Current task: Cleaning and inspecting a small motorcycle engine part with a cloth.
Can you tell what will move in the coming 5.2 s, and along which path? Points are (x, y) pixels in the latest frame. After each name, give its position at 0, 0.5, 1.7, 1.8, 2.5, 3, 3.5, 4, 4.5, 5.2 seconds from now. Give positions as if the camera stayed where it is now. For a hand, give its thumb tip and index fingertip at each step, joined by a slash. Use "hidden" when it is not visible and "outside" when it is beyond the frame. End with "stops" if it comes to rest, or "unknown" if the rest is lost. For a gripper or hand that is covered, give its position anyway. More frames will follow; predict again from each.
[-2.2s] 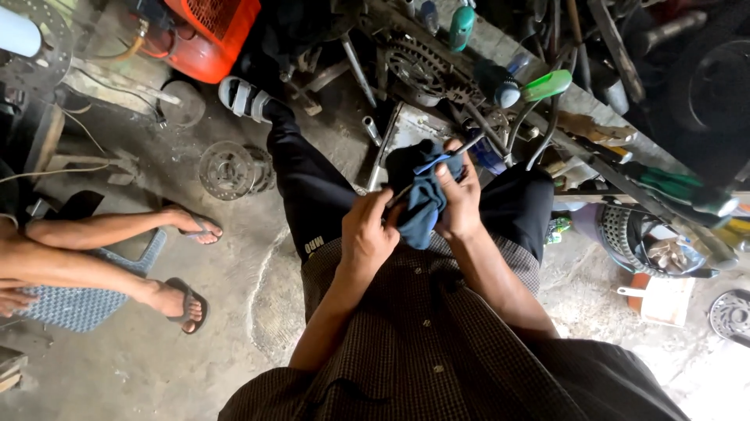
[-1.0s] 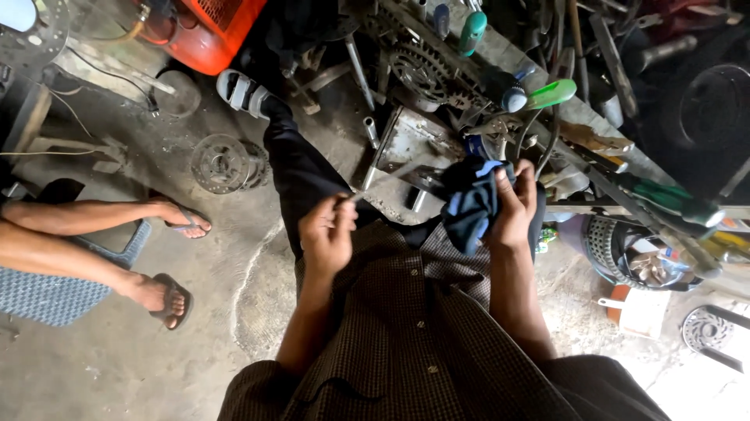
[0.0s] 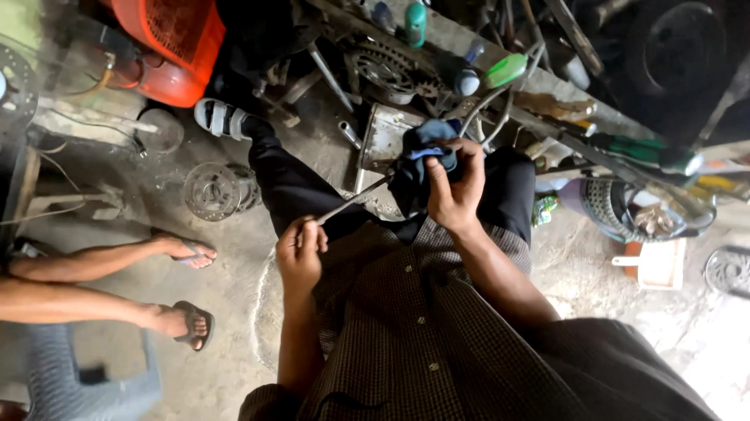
dark blue cloth rag: (420, 166) (388, 189) (386, 201) (388, 209) (360, 233) (361, 231) (367, 228) (381, 220) (369, 233) (330, 194)
metal T-handle socket wrench: (369, 191) (359, 223) (343, 220) (336, 215) (342, 219) (339, 205) (354, 192) (356, 186) (358, 186) (328, 222)
left hand: (310, 224)/(321, 223) (329, 237)/(335, 233) (324, 233)/(324, 240) (316, 230)/(315, 235) (324, 221)/(331, 221) (317, 219)/(322, 224) (336, 215)/(344, 216) (334, 207)/(337, 204) (339, 220)/(347, 224) (329, 235)/(336, 255)
right hand: (428, 161)/(444, 149) (374, 197)/(376, 176) (410, 157)/(397, 166) (398, 160)/(386, 167) (366, 197)/(362, 185) (367, 201)/(364, 185) (389, 192)/(379, 179) (395, 183)/(390, 169) (390, 200)/(391, 190) (343, 194)/(345, 151)

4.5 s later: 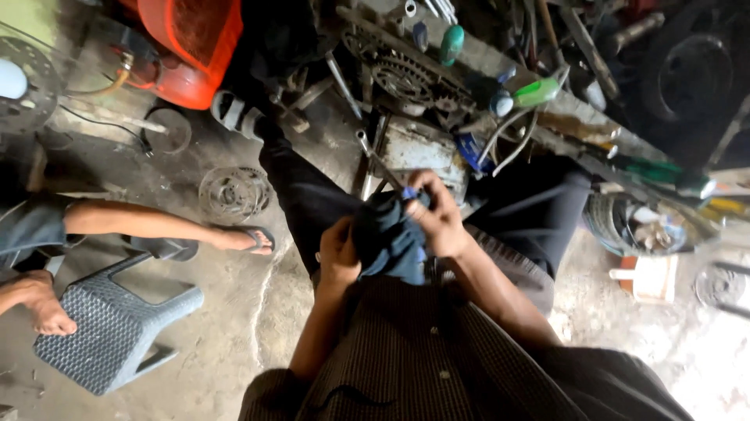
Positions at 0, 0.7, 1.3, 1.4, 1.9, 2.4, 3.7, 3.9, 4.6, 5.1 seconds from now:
dark blue cloth rag: (389, 237) (356, 199) (377, 194) (393, 166) (370, 194) (377, 202) (362, 212) (366, 209) (385, 210) (377, 196)
metal T-handle socket wrench: (377, 189) (348, 225) (358, 226) (355, 225) (344, 218) (336, 210) (331, 190) (334, 179) (359, 189) (363, 179)
left hand: (356, 223)/(363, 227) (345, 237)/(351, 257) (347, 245)/(351, 266) (337, 246)/(343, 265) (327, 238)/(330, 254) (320, 237)/(323, 257) (328, 213)/(338, 208) (333, 213)/(342, 198) (351, 189)/(348, 180) (360, 184)/(355, 180)
right hand: (412, 205)/(412, 195) (370, 199)/(372, 155) (381, 142)/(358, 159) (404, 128)/(376, 146) (359, 176)/(364, 163) (369, 161)/(363, 160) (348, 198)/(342, 201) (353, 195)/(346, 199) (370, 201)/(361, 194) (376, 179)/(372, 172)

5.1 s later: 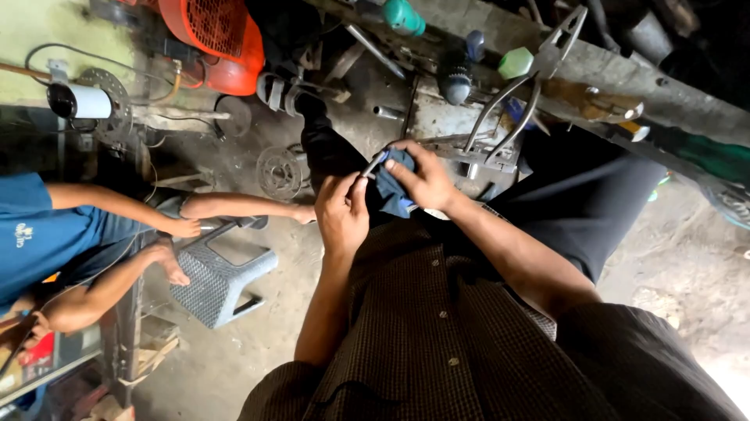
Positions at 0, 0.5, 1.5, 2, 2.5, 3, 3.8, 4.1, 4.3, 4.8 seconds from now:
dark blue cloth rag: (391, 185) (383, 182) (400, 186) (420, 152) (402, 172) (420, 151) (407, 168) (404, 165) (382, 196) (391, 213)
metal T-handle socket wrench: (371, 171) (355, 178) (386, 181) (408, 159) (401, 149) (397, 179) (401, 140) (350, 176) (350, 167) (357, 185)
left hand: (363, 179)/(360, 175) (334, 177)/(335, 173) (381, 187)/(376, 180) (405, 207)/(400, 202) (400, 196)/(400, 193) (396, 213)/(390, 215) (379, 190)/(379, 179) (354, 182)/(356, 173) (352, 177)/(352, 166) (375, 181)/(353, 152)
right hand: (387, 168)/(386, 158) (379, 198)/(370, 174) (400, 146)/(380, 160) (415, 124)/(406, 135) (398, 157)/(384, 170) (427, 116)/(412, 128) (415, 126)/(405, 137) (399, 130)/(396, 136) (366, 201)/(366, 179) (376, 221)/(382, 215)

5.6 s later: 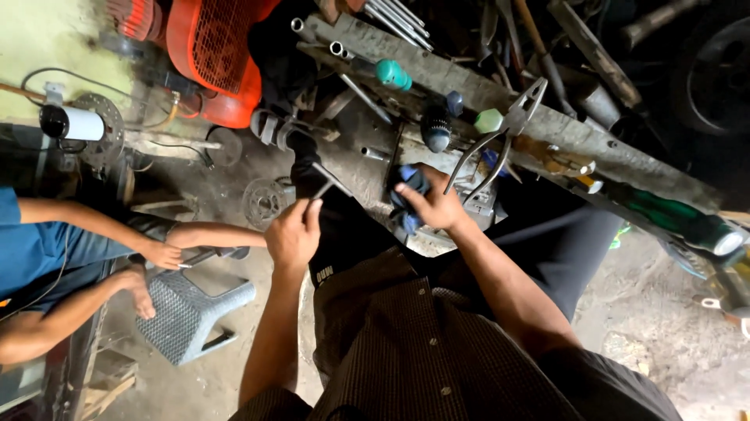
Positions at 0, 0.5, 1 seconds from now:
dark blue cloth rag: (408, 199) (402, 214) (398, 211)
metal T-handle socket wrench: (321, 193) (371, 224) (376, 209)
left hand: (317, 200)/(312, 205) (374, 228)/(361, 228) (372, 218)/(374, 235)
right hand: (397, 190)/(403, 177) (387, 201)/(390, 183) (400, 184)/(395, 175)

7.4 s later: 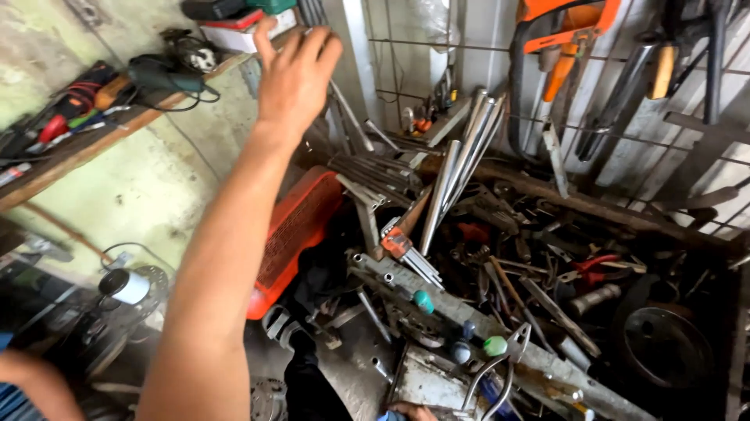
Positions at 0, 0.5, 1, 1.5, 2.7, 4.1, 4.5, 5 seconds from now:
dark blue cloth rag: hidden (417, 407) (355, 366) (369, 392) (417, 394) (409, 386) (410, 387) (395, 415)
left hand: (315, 60)/(329, 50) (286, 173)/(295, 169) (344, 336)/(355, 327) (357, 350)/(347, 315) outside outside outside (380, 403)/outside

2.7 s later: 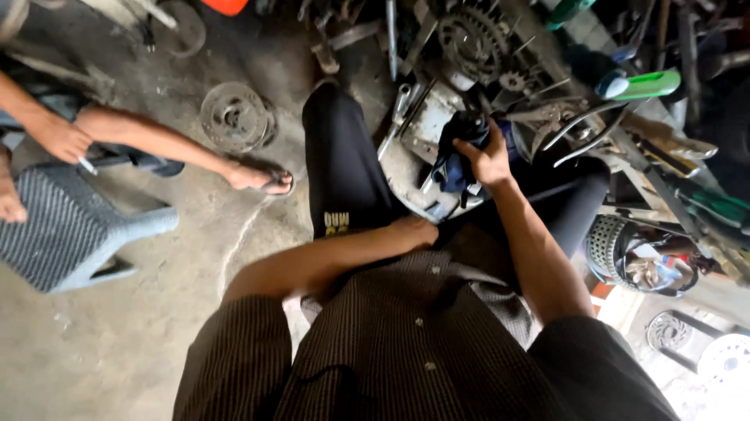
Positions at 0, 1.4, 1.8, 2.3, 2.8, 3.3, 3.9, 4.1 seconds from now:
dark blue cloth rag: (462, 152) (456, 142) (456, 143) (437, 167) (426, 173) (430, 172) (431, 180) (432, 178)
small thin metal part: hidden hidden hidden (417, 152) (422, 139) (410, 170) (409, 181) (406, 180)
left hand: (424, 248)/(423, 246) (397, 250)/(401, 249) (398, 249)/(397, 250) (426, 154)/(416, 170) (414, 153)/(405, 172) (413, 172)/(409, 178) (412, 188)/(414, 168) (421, 193)/(422, 171)
right hand: (455, 145)/(467, 119) (452, 132)/(464, 108) (451, 134)/(466, 109) (423, 171)/(429, 139) (424, 184)/(425, 147) (432, 174)/(433, 154) (426, 190)/(421, 163) (430, 181)/(423, 172)

